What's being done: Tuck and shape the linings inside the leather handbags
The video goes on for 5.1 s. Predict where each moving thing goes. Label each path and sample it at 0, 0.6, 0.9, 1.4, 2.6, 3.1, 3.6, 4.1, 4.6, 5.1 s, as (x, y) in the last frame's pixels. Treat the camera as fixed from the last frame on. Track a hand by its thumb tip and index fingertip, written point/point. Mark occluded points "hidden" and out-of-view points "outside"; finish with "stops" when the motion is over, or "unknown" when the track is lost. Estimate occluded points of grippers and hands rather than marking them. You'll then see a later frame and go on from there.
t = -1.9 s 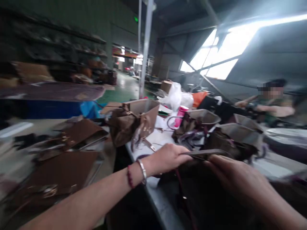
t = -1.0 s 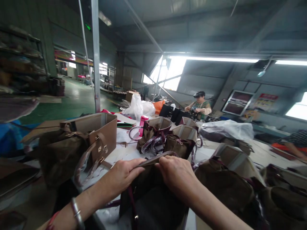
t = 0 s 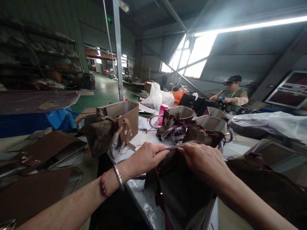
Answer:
burgundy leather handbag with olive lining: (183, 190) (181, 190) (179, 184) (174, 170) hidden hidden (186, 179) (185, 180) (187, 179) (188, 178)
left hand: (168, 151)/(169, 158) (174, 159)/(177, 162) (179, 153)/(176, 160) (182, 154)/(178, 155) unknown

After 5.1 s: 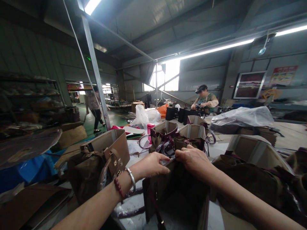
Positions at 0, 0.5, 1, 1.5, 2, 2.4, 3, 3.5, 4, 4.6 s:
burgundy leather handbag with olive lining: (177, 195) (176, 192) (175, 203) outside (172, 227) (169, 227) (171, 220) (172, 219) (178, 218) (178, 218)
left hand: (170, 172)/(172, 164) (175, 162)/(174, 167) (168, 168)/(169, 175) (159, 190)/(161, 197) (163, 188)/(170, 192) (163, 184)/(167, 191) (161, 185)/(172, 180) (167, 176)/(168, 184) (169, 178)/(176, 179) (169, 178)/(175, 184)
right hand: (179, 158)/(179, 160) (177, 159)/(178, 158) (191, 170)/(190, 169) (190, 185)/(190, 188) (186, 187)/(182, 176) (171, 176)/(173, 175) (172, 169)/(173, 170) (173, 171)/(173, 169) (177, 177)/(173, 174) (175, 176)/(172, 176)

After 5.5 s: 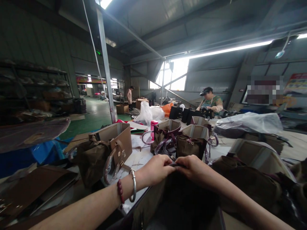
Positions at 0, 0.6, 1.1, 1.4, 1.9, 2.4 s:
burgundy leather handbag with olive lining: (177, 203) (177, 207) (178, 202) (179, 204) (180, 224) outside
left hand: (175, 169)/(176, 172) (180, 166)/(183, 169) (182, 165)/(182, 170) (181, 163)/(181, 170) (181, 163)/(179, 166) (182, 164)/(180, 166)
right hand: (177, 168)/(175, 171) (190, 174)/(190, 177) (188, 173)/(188, 175) (186, 167)/(189, 175) (198, 165)/(195, 176) (192, 168)/(192, 169)

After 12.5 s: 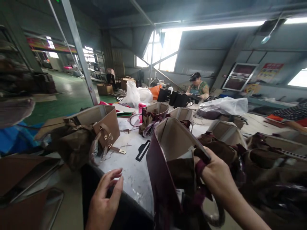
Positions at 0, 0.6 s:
burgundy leather handbag with olive lining: (178, 172) (173, 202)
left hand: (122, 180)/(120, 172) outside/(184, 197)
right hand: (195, 155)/(192, 149) (192, 192)/(198, 192)

